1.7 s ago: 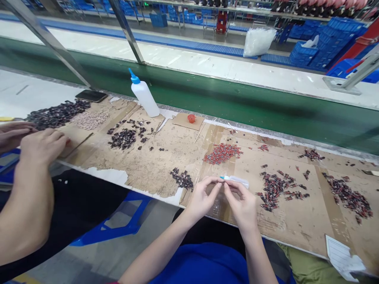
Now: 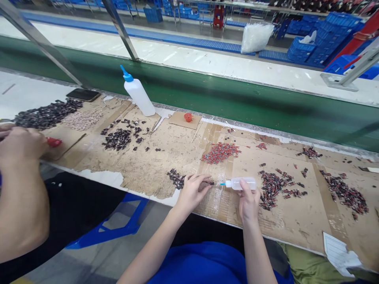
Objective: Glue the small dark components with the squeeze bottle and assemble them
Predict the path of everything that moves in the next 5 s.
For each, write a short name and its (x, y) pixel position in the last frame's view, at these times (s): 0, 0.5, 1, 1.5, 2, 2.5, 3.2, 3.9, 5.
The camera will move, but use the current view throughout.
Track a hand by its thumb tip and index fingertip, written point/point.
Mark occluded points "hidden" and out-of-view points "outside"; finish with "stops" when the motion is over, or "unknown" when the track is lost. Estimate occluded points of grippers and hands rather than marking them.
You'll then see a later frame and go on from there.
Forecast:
small clear squeeze bottle with teal tip: (240, 184) (232, 182) (233, 182) (233, 183) (224, 181) (219, 190) stops
small dark component: (212, 184) (212, 183) (213, 183) (213, 183) (206, 182) (226, 200) (223, 185) (220, 185) (222, 188)
left hand: (208, 186)/(211, 179) (209, 185)/(211, 178) (209, 185)/(210, 180) (209, 185)/(210, 181) (202, 183)/(204, 185) (221, 202)/(225, 202) (221, 190)/(222, 186) (220, 188)/(222, 186) (223, 192)/(226, 192)
right hand: (241, 179)/(240, 185) (230, 178)/(229, 185) (232, 178)/(230, 184) (233, 178)/(232, 185) (232, 168)/(233, 169) (239, 157)/(233, 155) (227, 183)/(224, 182) (223, 186)/(219, 186) (227, 192)/(225, 189)

